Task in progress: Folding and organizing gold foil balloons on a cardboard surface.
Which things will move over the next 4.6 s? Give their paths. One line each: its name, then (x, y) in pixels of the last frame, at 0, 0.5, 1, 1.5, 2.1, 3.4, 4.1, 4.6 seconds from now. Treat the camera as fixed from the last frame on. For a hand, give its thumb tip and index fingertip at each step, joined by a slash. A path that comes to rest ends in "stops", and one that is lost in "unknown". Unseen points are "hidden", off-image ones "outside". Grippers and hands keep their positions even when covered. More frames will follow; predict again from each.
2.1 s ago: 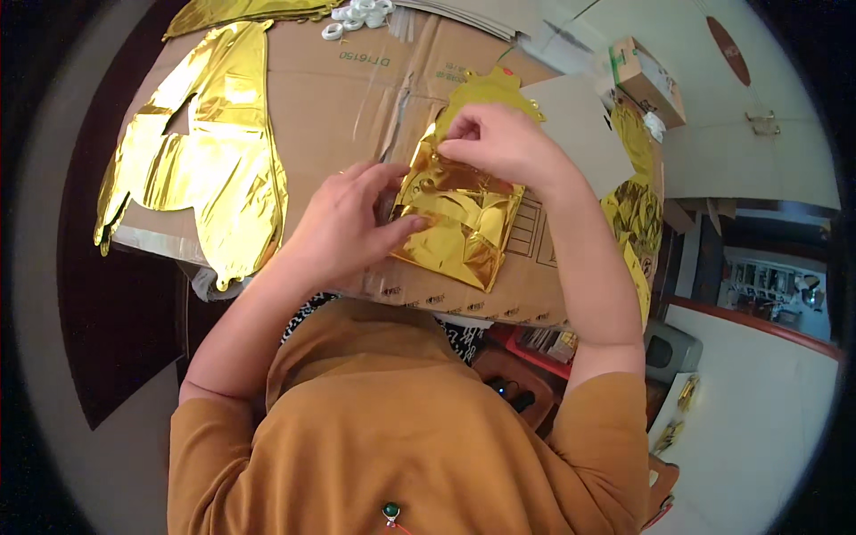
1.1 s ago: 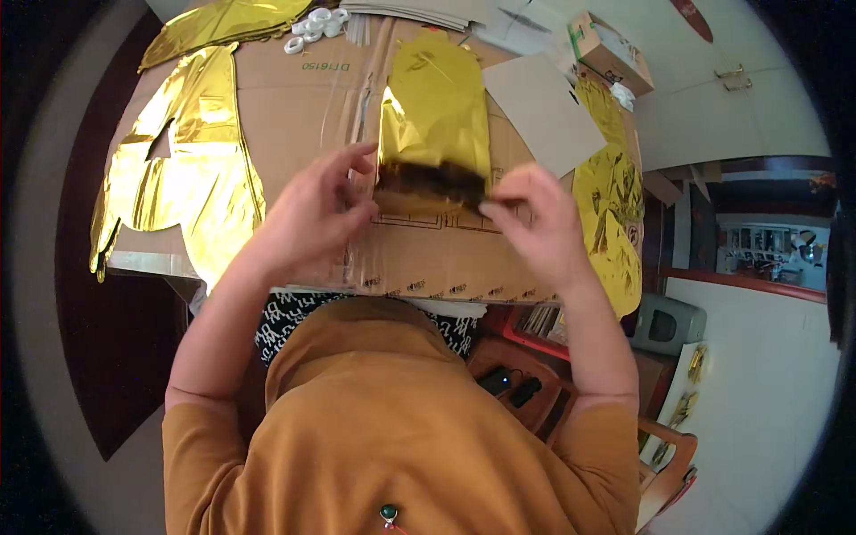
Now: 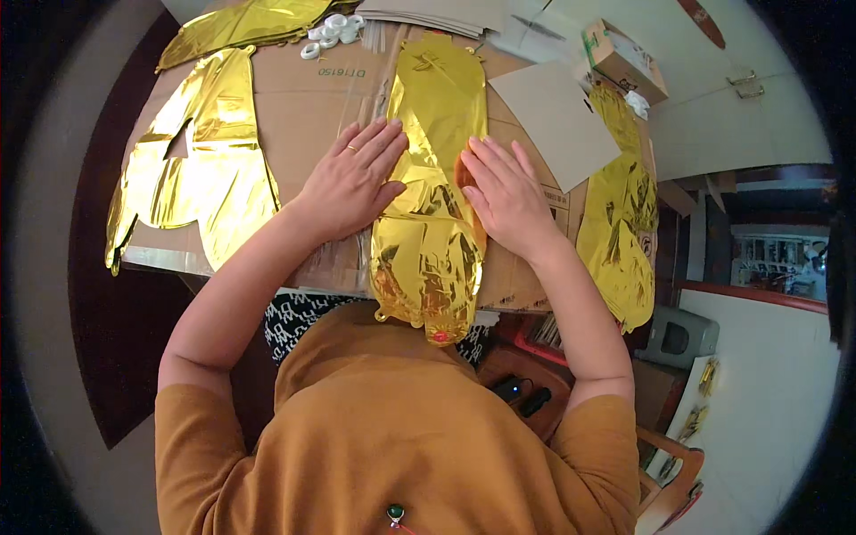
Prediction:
folded gold foil balloon: (432, 187) (429, 190) (428, 191) (435, 187) (435, 186) (429, 245) (425, 252) (431, 255)
gray cardboard backing sheet: (555, 122) (555, 122) (555, 122) (555, 122) (571, 112) (444, 154) stops
left hand: (396, 183)/(403, 134) (401, 188)/(405, 134) (389, 210)/(398, 187) (397, 200)/(400, 172) (397, 199)/(401, 172) (419, 188)/(435, 173) (414, 184)/(434, 170) (415, 188)/(441, 176)
right hand: (469, 190)/(469, 155) (439, 215)/(440, 174) (439, 222)/(439, 180) (504, 160)/(517, 128) (626, 115)/(623, 104) (483, 114)/(476, 95) (464, 299)/(455, 281) (473, 285)/(470, 268)

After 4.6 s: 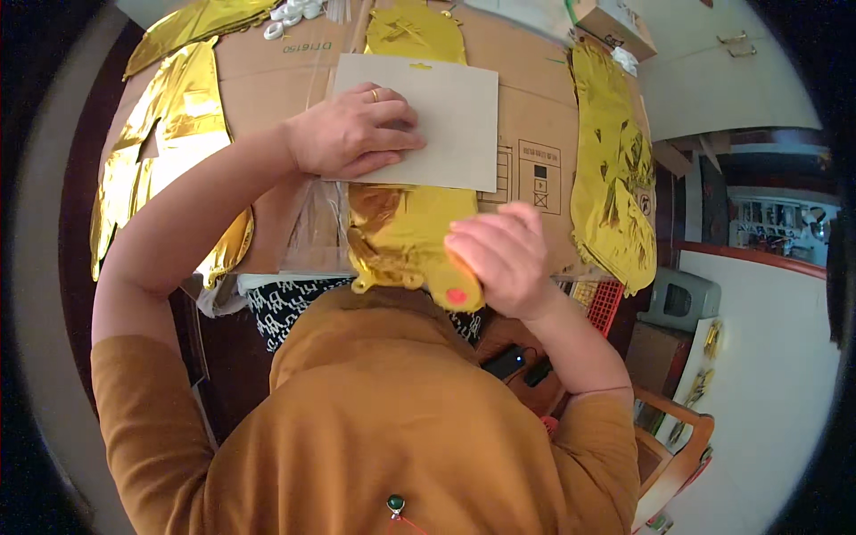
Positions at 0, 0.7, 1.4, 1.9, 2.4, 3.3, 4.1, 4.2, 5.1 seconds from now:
folded gold foil balloon: (412, 225) (424, 136) (418, 124) (421, 113) (415, 111) (420, 105) (429, 110) (413, 102) (412, 102)
gray cardboard backing sheet: (419, 122) (387, 115) (353, 99) stops
left hand: (391, 156)/(417, 141) (357, 124)/(383, 110) (401, 222)/(431, 165) (399, 224)/(429, 154) (394, 224)/(397, 140) (422, 204)/(435, 126) (436, 178)/(424, 102) (449, 194)/(441, 117) (456, 201)/(462, 138)
right hand: (460, 253)/(456, 234) (450, 119)/(463, 120) (446, 111)/(453, 98) (480, 199)/(471, 160) (468, 198)/(470, 160) (436, 224)/(455, 161) (421, 236)/(442, 160) (421, 236)/(441, 160) (483, 101)/(478, 76)

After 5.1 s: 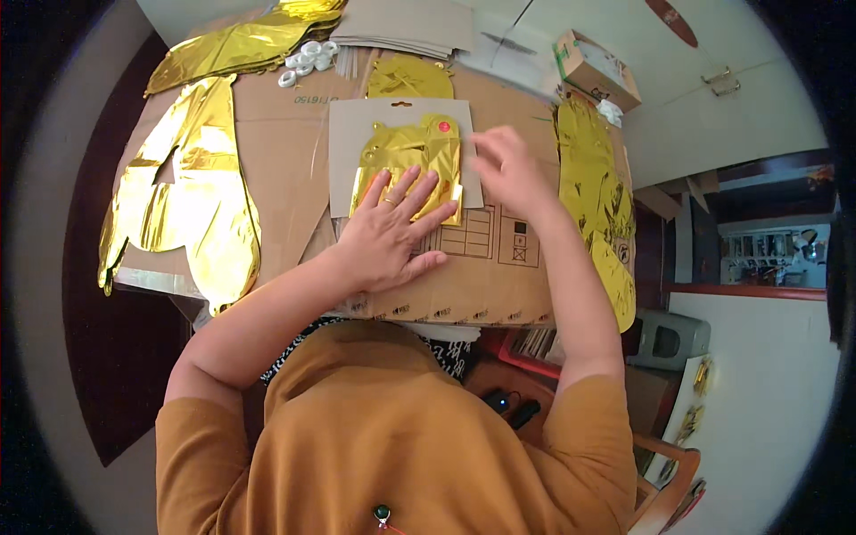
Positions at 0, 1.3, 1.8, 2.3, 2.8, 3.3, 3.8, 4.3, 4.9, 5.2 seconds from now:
folded gold foil balloon: (409, 158) (412, 91) (410, 98) (409, 88) (413, 99) (402, 179) (416, 188) (401, 198) (403, 204) (410, 209)
gray cardboard backing sheet: (346, 154) (413, 178) (413, 188) (405, 185) (406, 184) (443, 242) stops
left hand: (442, 255)/(451, 197) (399, 262)/(395, 236) (414, 233)/(421, 199) (415, 229)/(421, 194) (414, 228)/(419, 195) (361, 172)/(363, 153) (395, 193)/(399, 141) (383, 207)/(389, 149) (373, 223)/(381, 157) (371, 225)/(378, 171)
right hand: (473, 161)/(470, 136) (468, 141)/(470, 135) (444, 97)/(457, 95) (428, 81)/(429, 80) (443, 131)/(434, 120) (441, 187)/(430, 177) (466, 177)/(439, 147) (416, 210)/(419, 151) (419, 214)/(419, 154) (457, 191)/(457, 147)

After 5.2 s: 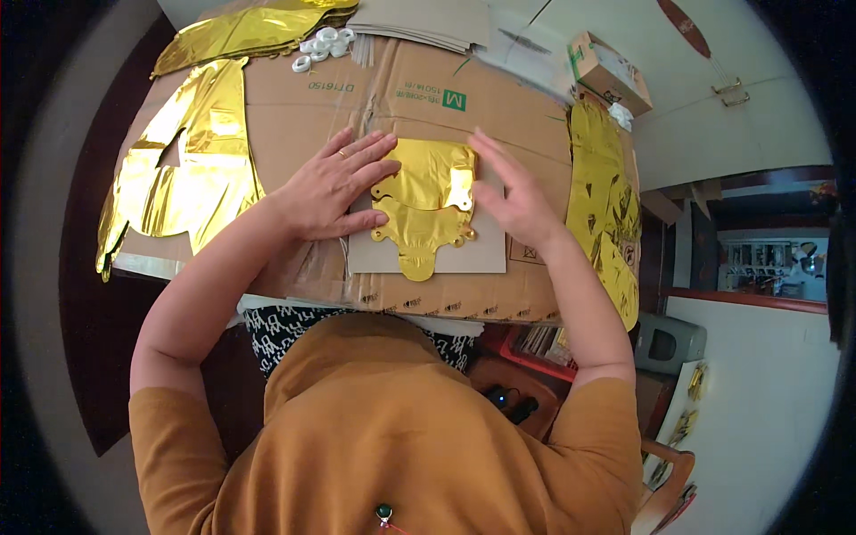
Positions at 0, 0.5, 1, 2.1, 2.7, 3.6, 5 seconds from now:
folded gold foil balloon: (424, 201) (423, 205) (424, 195) (429, 192) (431, 186) (429, 178) (443, 177)
gray cardboard backing sheet: (465, 251) (465, 251) (465, 251) (465, 251) (465, 251) (465, 251) (423, 238)
left hand: (383, 216)/(391, 161) (391, 217)/(397, 162) (381, 221)/(394, 160) (380, 183)/(412, 150) (371, 182)/(406, 159) (387, 188)/(406, 160) (389, 175)/(409, 157)
right hand: (471, 185)/(472, 141) (462, 178)/(458, 192) (449, 196)/(453, 198) (460, 183)/(459, 187) (476, 182)/(490, 166) (469, 180)/(467, 172) (491, 207)/(500, 194)

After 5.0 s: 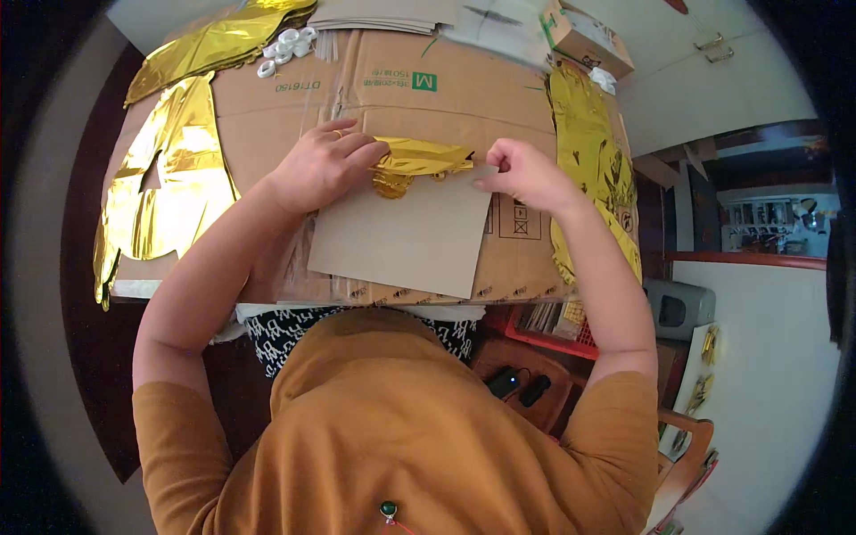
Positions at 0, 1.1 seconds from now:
folded gold foil balloon: (419, 160) (404, 197)
gray cardboard backing sheet: (404, 226) (560, 143)
right hand: (475, 186)/(484, 171) (284, 60)/(290, 52)

